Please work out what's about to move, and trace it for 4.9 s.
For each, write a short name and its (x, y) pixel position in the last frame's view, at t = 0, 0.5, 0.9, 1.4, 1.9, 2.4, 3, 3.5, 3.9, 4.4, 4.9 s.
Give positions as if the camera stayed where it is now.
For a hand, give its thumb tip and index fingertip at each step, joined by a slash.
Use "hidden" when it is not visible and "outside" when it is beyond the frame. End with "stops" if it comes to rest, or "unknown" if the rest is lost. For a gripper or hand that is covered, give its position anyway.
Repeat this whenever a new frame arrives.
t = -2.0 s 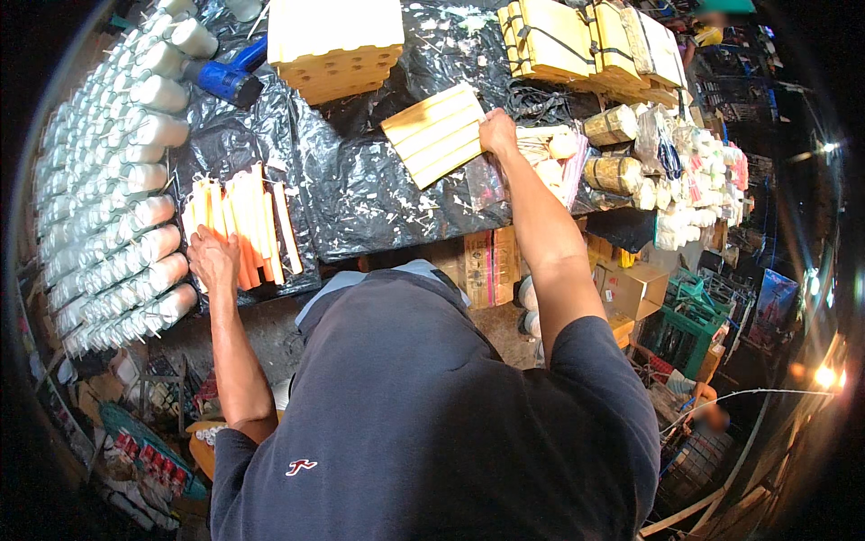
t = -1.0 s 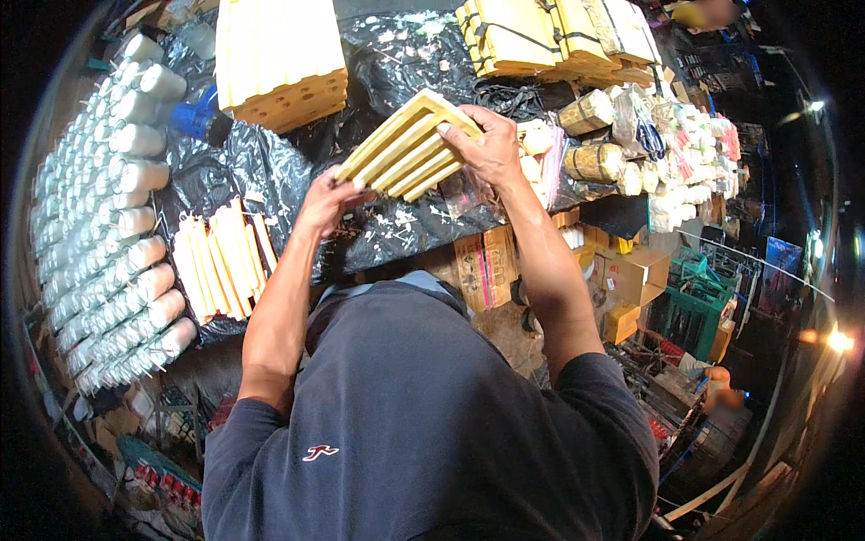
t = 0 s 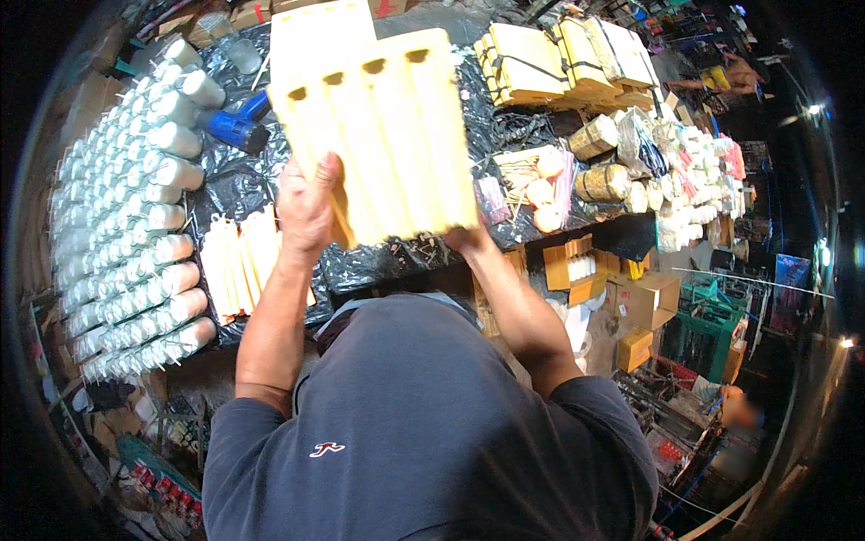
yellow grooved mold half: (378, 142) (439, 175) (344, 29) (321, 48) (316, 43) (319, 53) stops
yellow two-part candle mold: (527, 60) (527, 60) (527, 60) (527, 60) (527, 60) (523, 54) (530, 60) (525, 63) (527, 96) (445, 158) (411, 196)
black rubber strap: (531, 66) (531, 66) (531, 66) (531, 66) (531, 66) (531, 66) (531, 72) (527, 77) (538, 110) (454, 153) (435, 168)
left hand: (327, 151)/(337, 137) (422, 196)/(413, 146) (316, 43)/(287, 21) (298, 61)/(286, 49) (301, 59)/(296, 50) (406, 142)/(390, 109) (504, 64)/(482, 67) (492, 81)/(478, 90) (467, 110)/(446, 108) (421, 193)/(410, 177) (392, 220)/(388, 209)
right hand: (429, 186)/(419, 178) (449, 190)/(421, 166) (378, 34)/(391, 47) (355, 43)/(371, 52) (354, 41)/(366, 42) (494, 88)/(520, 60) (518, 93)/(541, 104) (507, 87)/(503, 93) (534, 134)/(530, 123) (466, 186)/(468, 190) (473, 183)/(473, 187)

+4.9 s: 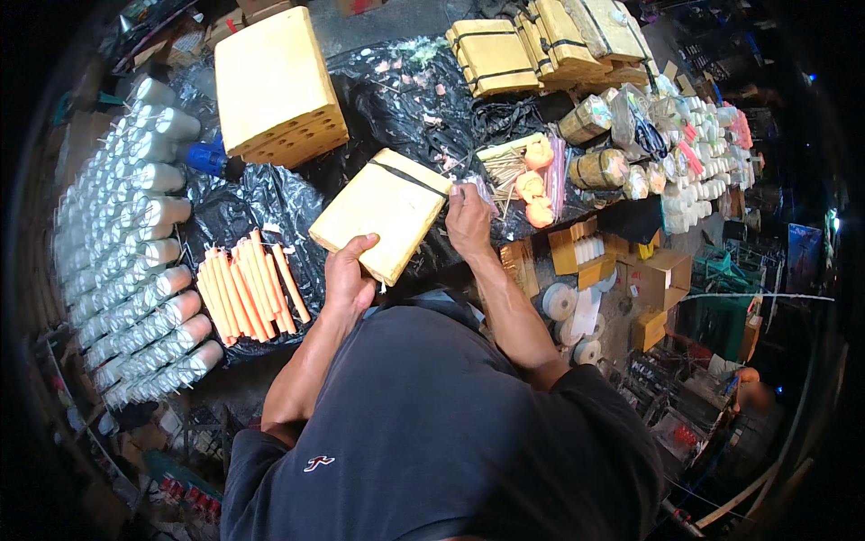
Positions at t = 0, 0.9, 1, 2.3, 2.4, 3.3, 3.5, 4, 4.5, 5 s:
yellow two-part candle mold: (381, 215) (387, 243) (387, 242) (383, 258) (385, 259) (378, 255) (381, 264) (375, 264) (384, 221) (381, 219)
clear pinkish plastic scraper: (474, 192) (474, 192) (474, 192) (464, 203) (482, 195) (384, 291) (371, 218) (384, 218) (468, 192) (410, 246)
left hand: (370, 237)/(368, 224) (369, 257)/(370, 244) (368, 257)/(370, 244) (360, 290)/(367, 263) (360, 290)/(368, 264) (336, 263)/(374, 259) (331, 262)/(378, 259) (359, 275)/(373, 266) (358, 273)/(352, 239) (372, 264)/(375, 237)
right hand: (453, 187)/(455, 191) (455, 133)/(467, 144) (445, 158)/(458, 148) (475, 201)/(495, 190) (478, 201)/(488, 186) (405, 300)/(384, 279) (384, 229)/(378, 220) (387, 234)/(389, 230) (468, 213)/(463, 190) (434, 265)/(421, 235)

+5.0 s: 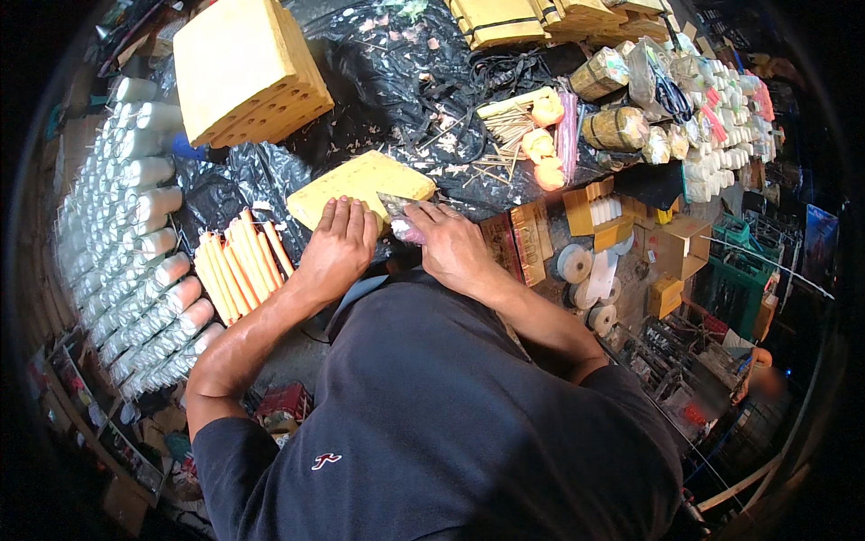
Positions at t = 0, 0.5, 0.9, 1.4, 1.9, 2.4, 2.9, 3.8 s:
yellow two-part candle mold: (362, 192) (356, 201) (383, 202) (385, 207) (372, 205) (360, 213) (353, 217) (377, 163)
clear pinkish plastic scraper: (401, 216) (372, 182) (443, 178) (423, 199) (443, 157) (446, 164) stops
left hand: (362, 238)/(363, 209) (385, 264)/(396, 238) (374, 240)/(386, 213) (375, 238)/(370, 206) (381, 222)/(355, 200) (364, 233)/(370, 199) (357, 218)/(314, 187) (353, 204)/(314, 191)
right hand: (430, 236)/(415, 204) (386, 195)/(373, 170) (447, 197)/(430, 170) (442, 216)/(425, 187) (436, 171)/(450, 142) (396, 232)/(389, 195) (363, 223)/(357, 195) (399, 109)/(395, 108)

